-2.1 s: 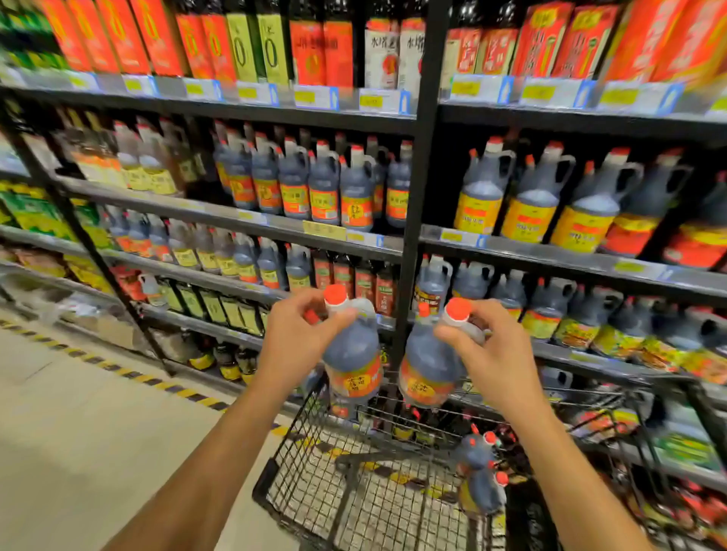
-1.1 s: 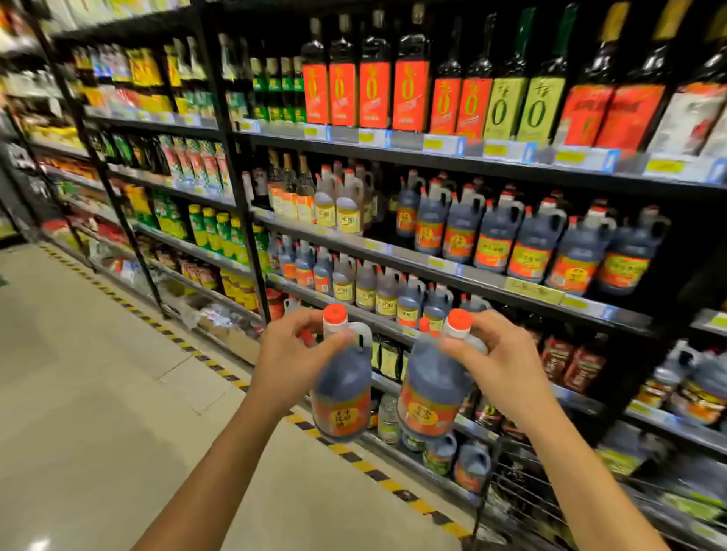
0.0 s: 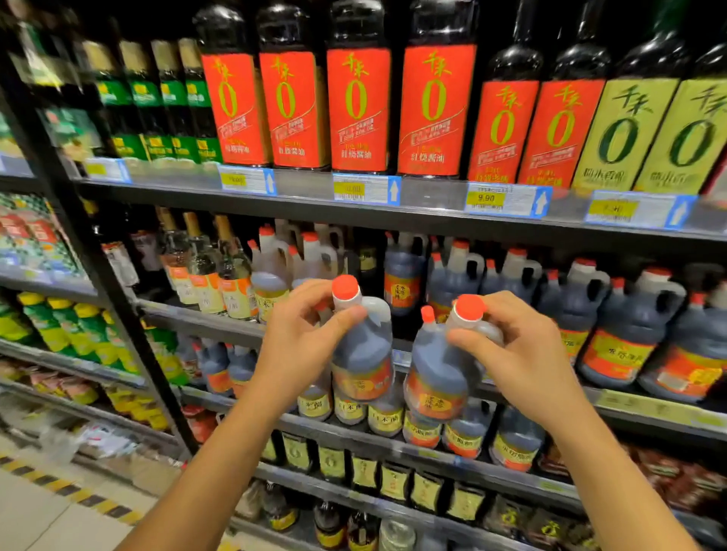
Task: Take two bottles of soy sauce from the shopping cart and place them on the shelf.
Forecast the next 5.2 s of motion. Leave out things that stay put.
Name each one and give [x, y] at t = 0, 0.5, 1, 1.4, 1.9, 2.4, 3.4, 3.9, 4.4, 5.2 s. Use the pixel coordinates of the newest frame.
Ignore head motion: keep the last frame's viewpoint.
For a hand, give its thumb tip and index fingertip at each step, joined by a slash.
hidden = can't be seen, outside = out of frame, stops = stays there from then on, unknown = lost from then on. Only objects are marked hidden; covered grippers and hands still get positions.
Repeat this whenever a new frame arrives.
dark soy sauce jug with red cap: [361, 344] [362, 286] [386, 290] [391, 294] [395, 295] stops
dark soy sauce jug with red cap: [444, 361] [422, 304] [432, 294] [435, 292] [443, 299] [442, 300] [447, 305] [460, 314] [657, 379] outside
left hand: [360, 307]/[359, 292] [366, 266]/[366, 250] [400, 267]/[378, 281] [404, 258]/[402, 251] [403, 307]/[380, 267] [400, 320]/[385, 297] [383, 324]/[375, 306] [382, 345]/[389, 330] [528, 388]/[536, 369] [646, 434]/[642, 405]
right hand: [452, 332]/[453, 322] [435, 289]/[435, 276] [444, 277]/[443, 268] [447, 274]/[447, 261] [452, 278]/[451, 261] [452, 272]/[456, 250] [426, 319]/[463, 286] [439, 330]/[484, 301] [624, 396]/[691, 368] outside

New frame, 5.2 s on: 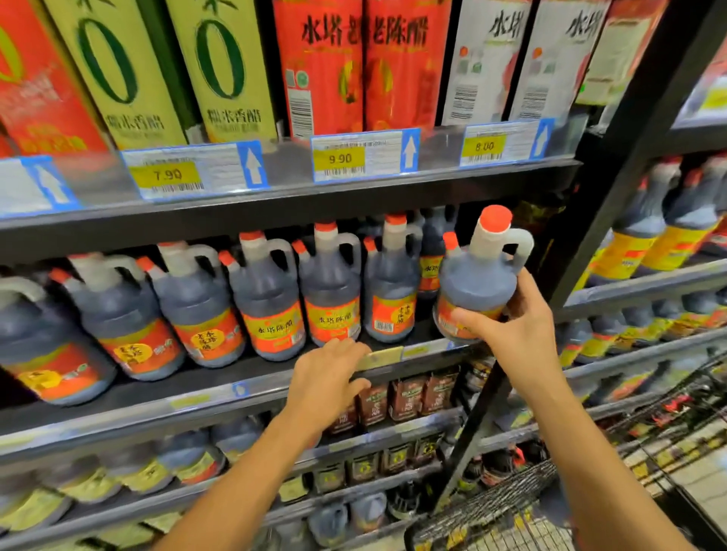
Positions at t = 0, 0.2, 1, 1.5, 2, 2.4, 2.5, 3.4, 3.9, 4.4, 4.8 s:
dark soy sauce jug with red cap: [475, 279] [458, 276] [452, 274] [443, 265] stops
left hand: [370, 386]/[364, 358] [371, 384]/[363, 355] [368, 384]/[361, 353] [369, 382]/[362, 352] [367, 382]/[363, 350] [331, 449]/[336, 423] [314, 501]/[318, 477] outside outside outside [608, 513]/[587, 487]
right hand: [455, 311]/[486, 257] [441, 306]/[469, 257] [435, 308]/[471, 268] [431, 295]/[463, 273] [440, 316]/[458, 284] [429, 419]/[430, 382] [415, 469]/[414, 428] outside outside outside [641, 546]/[642, 527]

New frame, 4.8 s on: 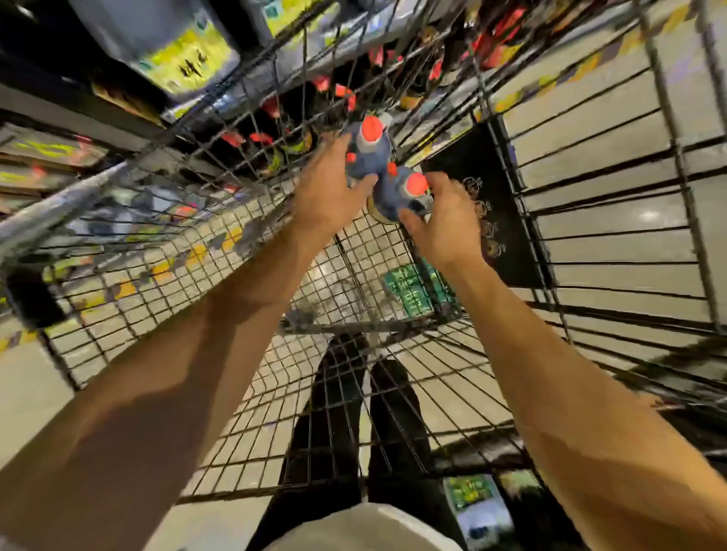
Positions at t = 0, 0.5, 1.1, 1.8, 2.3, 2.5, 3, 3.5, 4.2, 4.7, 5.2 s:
dark soy sauce jug with red cap: [368, 149] [367, 159] [236, 285] hidden hidden hidden hidden hidden hidden hidden hidden
dark soy sauce jug with red cap: [400, 194] [398, 200] [440, 256] hidden hidden hidden hidden hidden hidden hidden hidden
left hand: [371, 177]/[359, 142] [366, 156]/[350, 150] [137, 303]/[111, 290] unknown
right hand: [403, 212]/[423, 185] [400, 202]/[424, 203] [488, 260]/[525, 216] unknown

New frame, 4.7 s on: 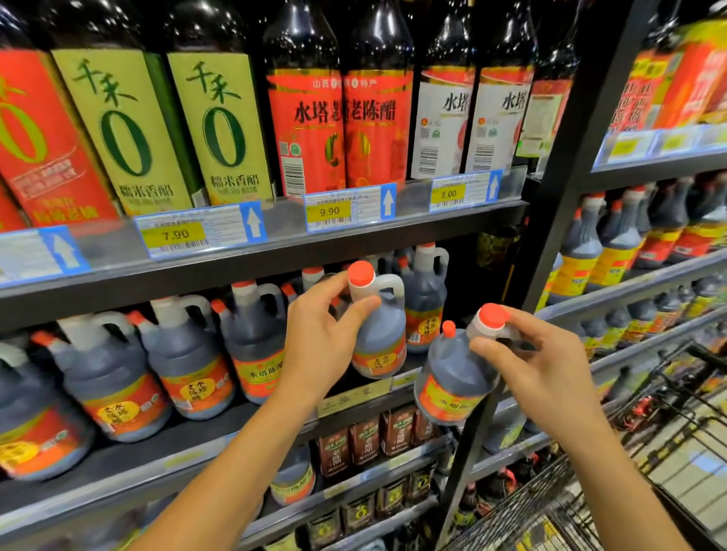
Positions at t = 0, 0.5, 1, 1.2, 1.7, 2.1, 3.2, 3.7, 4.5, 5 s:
dark soy sauce jug with red cap: [459, 368] [466, 353] [467, 332] [467, 330] [458, 326] [454, 319] [435, 316] [430, 309] stops
left hand: [373, 294]/[373, 275] [388, 296]/[384, 300] [391, 283]/[379, 280] [392, 284]/[378, 278] [376, 389]/[362, 364] [366, 418]/[360, 391] [362, 414]/[358, 389] [362, 420]/[359, 393] [357, 398]/[356, 384] [272, 369]/[272, 345]
right hand: [475, 342]/[479, 311] [486, 329]/[486, 295] [487, 310]/[494, 279] [489, 309]/[490, 279] [478, 305]/[478, 274] [469, 294]/[470, 267] [447, 286]/[444, 268] [431, 274]/[428, 261] [446, 358]/[452, 351] [343, 365]/[345, 349]

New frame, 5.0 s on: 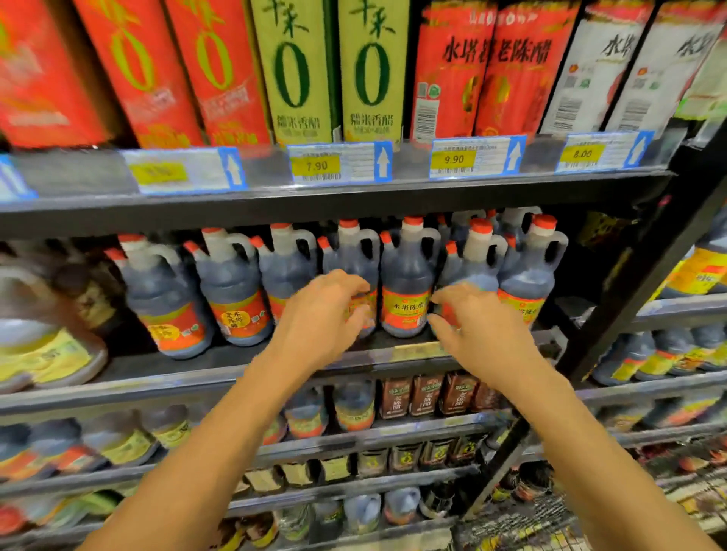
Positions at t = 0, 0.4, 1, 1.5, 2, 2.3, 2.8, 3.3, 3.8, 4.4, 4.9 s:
dark soy sauce jug with red cap: [352, 267] [348, 286] stops
dark soy sauce jug with red cap: [234, 290] [234, 290] [234, 290] [234, 290] [234, 290] [234, 290] [234, 290] [231, 289] [232, 288] [225, 296] [215, 302]
dark soy sauce jug with red cap: [287, 273] [287, 273] [287, 273] [287, 273] [287, 273] [287, 273] [287, 273] [285, 284] [288, 283] [279, 292] [277, 297]
left hand: [366, 305]/[367, 285] [354, 255]/[338, 229] [361, 253]/[339, 224] [359, 267]/[337, 232] [330, 266]/[307, 265] [253, 293]/[244, 279] [235, 315]/[197, 291] [244, 312]/[209, 296] [247, 316]/[200, 290] [242, 321]/[202, 308] [235, 333]/[193, 313]
right hand: [430, 314]/[433, 301] [404, 257]/[425, 250] [398, 252]/[416, 219] [401, 268]/[407, 233] [404, 279]/[424, 253] [332, 318]/[334, 283] [265, 308]/[295, 269] [273, 289]/[289, 268] [295, 305]/[308, 258] [269, 307]/[294, 304] [262, 320]/[299, 281]

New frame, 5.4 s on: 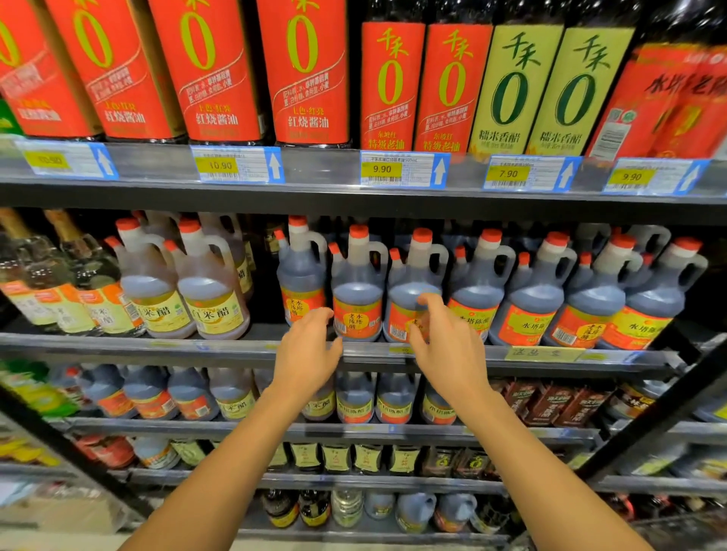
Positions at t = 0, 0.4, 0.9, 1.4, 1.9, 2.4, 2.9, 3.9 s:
left hand: [340, 336]/[330, 312] [320, 347]/[315, 332] [304, 323]/[279, 290] [311, 307]/[285, 287] [313, 311]/[283, 296] [316, 321]/[273, 304] [304, 329]/[282, 302] [350, 429]/[359, 421]
right hand: [413, 322]/[418, 305] [399, 347]/[398, 343] [340, 345]/[352, 332] [339, 346]/[352, 342] [345, 361]/[352, 345] [344, 359]/[352, 344] [348, 361]/[350, 343] [413, 446]/[419, 419]

